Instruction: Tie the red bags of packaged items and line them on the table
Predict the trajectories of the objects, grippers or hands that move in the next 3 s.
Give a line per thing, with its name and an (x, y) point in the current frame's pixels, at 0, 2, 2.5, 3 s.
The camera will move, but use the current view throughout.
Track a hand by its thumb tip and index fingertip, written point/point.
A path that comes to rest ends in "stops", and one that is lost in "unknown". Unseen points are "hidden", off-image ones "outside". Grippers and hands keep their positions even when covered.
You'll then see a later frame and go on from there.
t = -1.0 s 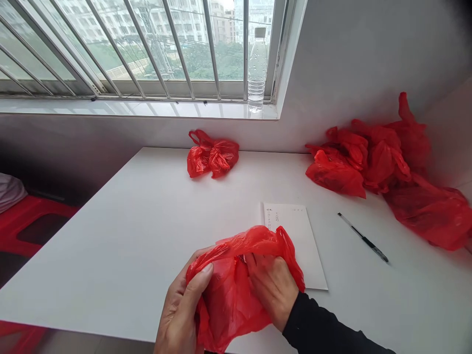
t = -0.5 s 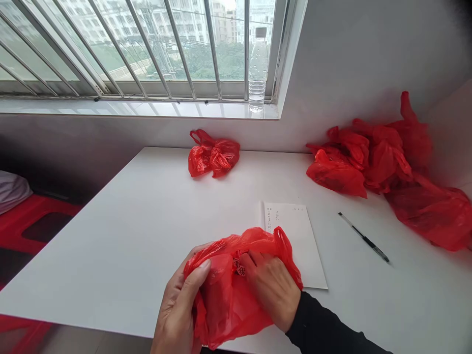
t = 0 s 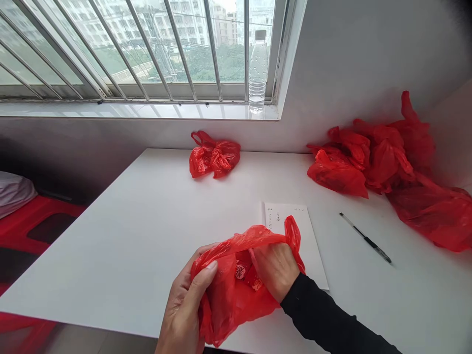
red plastic bag of packaged items: (240, 280) (251, 285) (253, 286) (258, 283)
left hand: (222, 259)/(223, 240) (227, 261)/(230, 239) (225, 263)/(227, 252) (228, 261)/(233, 254)

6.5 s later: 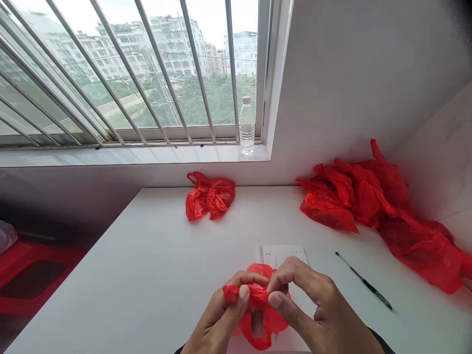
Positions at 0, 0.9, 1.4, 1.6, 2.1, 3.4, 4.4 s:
red plastic bag of packaged items: (260, 307) (255, 303) (249, 297) (251, 299) (253, 295) (253, 313) (248, 325)
left hand: (243, 283)/(261, 279) (238, 297)/(248, 272) (227, 323)/(227, 298) (246, 311)/(246, 279) (240, 308)/(243, 277) (244, 309)/(250, 280) (216, 289)/(219, 270)
right hand: (272, 298)/(274, 308) (257, 285)/(256, 291) (273, 292)/(270, 289) (264, 303)/(255, 291) (269, 299)/(261, 290) (257, 311)/(250, 281) (275, 334)/(256, 318)

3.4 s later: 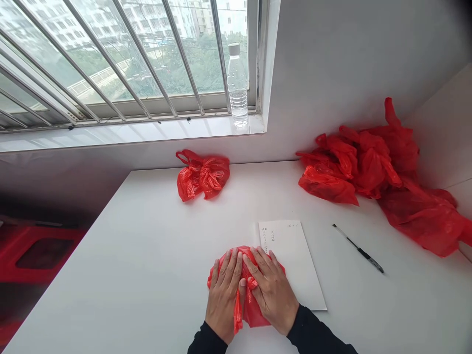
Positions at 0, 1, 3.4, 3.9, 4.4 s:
red plastic bag of packaged items: (246, 285) (238, 298) (236, 171) (236, 167) (238, 172)
left hand: (239, 280)/(244, 256) (208, 266)/(212, 248) (244, 182)/(241, 173) (245, 183)/(242, 174) (246, 200)/(244, 189)
right hand: (251, 282)/(244, 256) (266, 305)/(248, 291) unknown

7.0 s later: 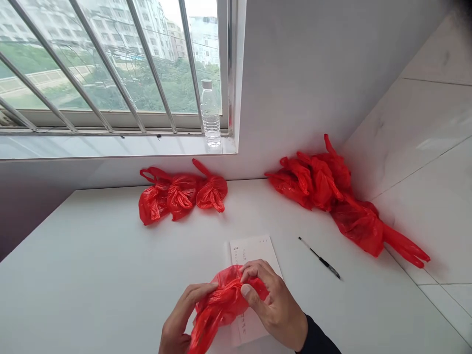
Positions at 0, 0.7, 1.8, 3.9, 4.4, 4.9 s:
red plastic bag of packaged items: (212, 193) (212, 193) (212, 193) (212, 193) (212, 193) (206, 204)
knotted red plastic bag: (229, 297) (230, 305) (240, 314) (291, 202) stops
white notebook: (255, 283) (255, 283) (255, 283) (278, 289) (290, 294) (290, 294)
right hand: (245, 287)/(243, 290) (246, 292)/(244, 301) (255, 288)/(251, 290) (255, 260)/(247, 243) (237, 223)/(233, 214) (208, 223)/(207, 218)

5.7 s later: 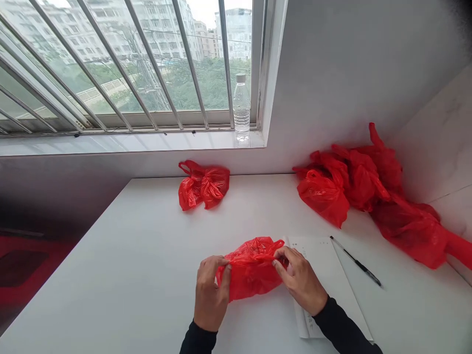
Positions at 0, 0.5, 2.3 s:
red plastic bag of packaged items: (251, 268) (254, 271) (239, 291)
left hand: (227, 267)/(230, 268) (233, 272)/(238, 267) (205, 289)/(215, 283)
right hand: (278, 262)/(276, 266) (280, 261)/(278, 266) (252, 281)/(248, 278)

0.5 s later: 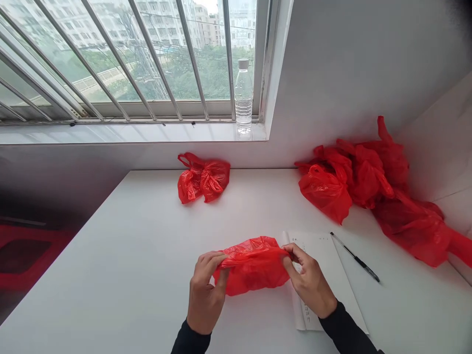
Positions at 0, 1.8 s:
red plastic bag of packaged items: (252, 265) (237, 285)
left hand: (231, 266)/(236, 262) (201, 283)/(212, 277)
right hand: (279, 256)/(277, 261) (250, 275)/(246, 272)

